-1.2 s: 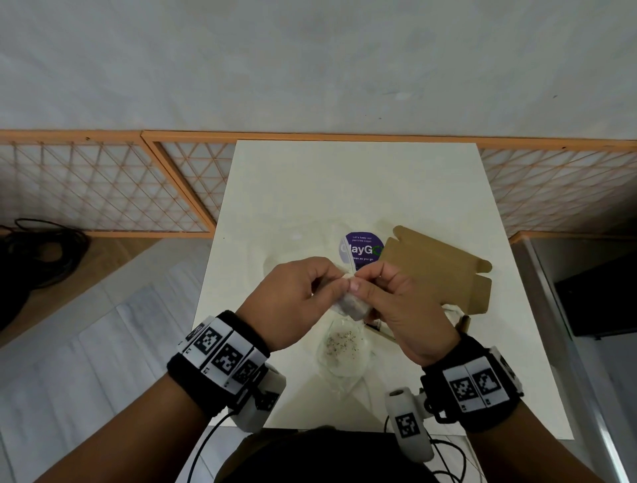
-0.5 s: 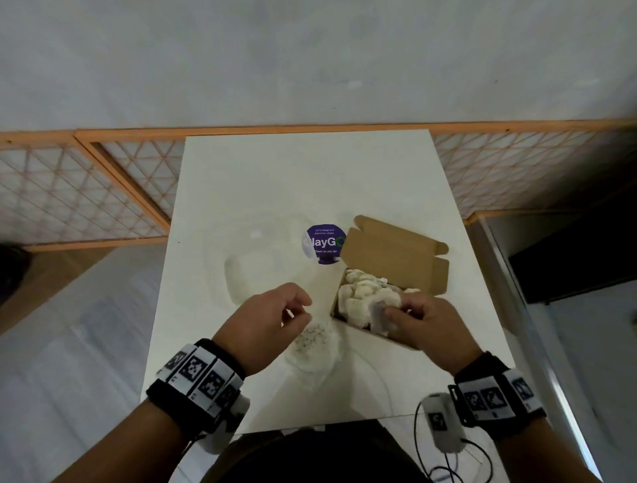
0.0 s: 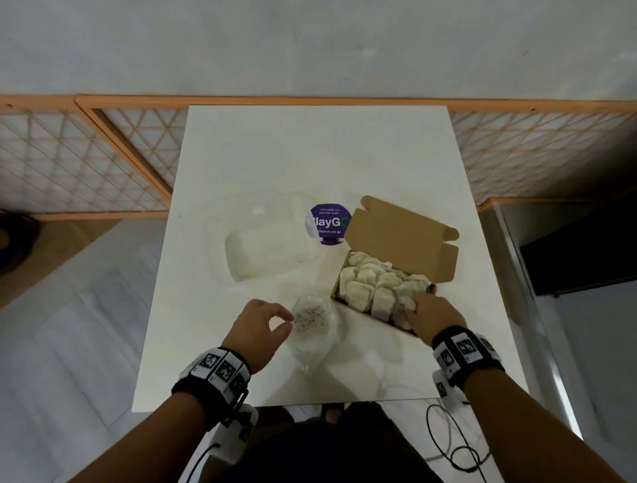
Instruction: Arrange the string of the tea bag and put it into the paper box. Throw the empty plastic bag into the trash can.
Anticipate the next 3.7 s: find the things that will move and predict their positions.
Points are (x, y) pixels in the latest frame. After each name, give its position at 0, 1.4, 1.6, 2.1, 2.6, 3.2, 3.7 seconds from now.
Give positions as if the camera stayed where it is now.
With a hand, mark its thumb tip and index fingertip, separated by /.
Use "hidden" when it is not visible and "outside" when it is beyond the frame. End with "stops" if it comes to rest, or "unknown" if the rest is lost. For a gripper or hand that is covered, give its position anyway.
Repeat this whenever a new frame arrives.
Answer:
small clear plastic bag: (314, 329) (279, 292) (280, 267) (254, 208) (276, 208) (241, 247) hidden
left hand: (291, 322)/(293, 320) (260, 277)/(265, 256) (275, 276)/(269, 242) (253, 220)/(244, 219) (296, 227)/(271, 189) (243, 235)/(236, 231) unknown
right hand: (405, 307)/(411, 310) (283, 315)/(283, 282) (284, 293)/(298, 307) (291, 206)/(271, 206) (292, 177)/(275, 195) (247, 175)/(216, 206) unknown

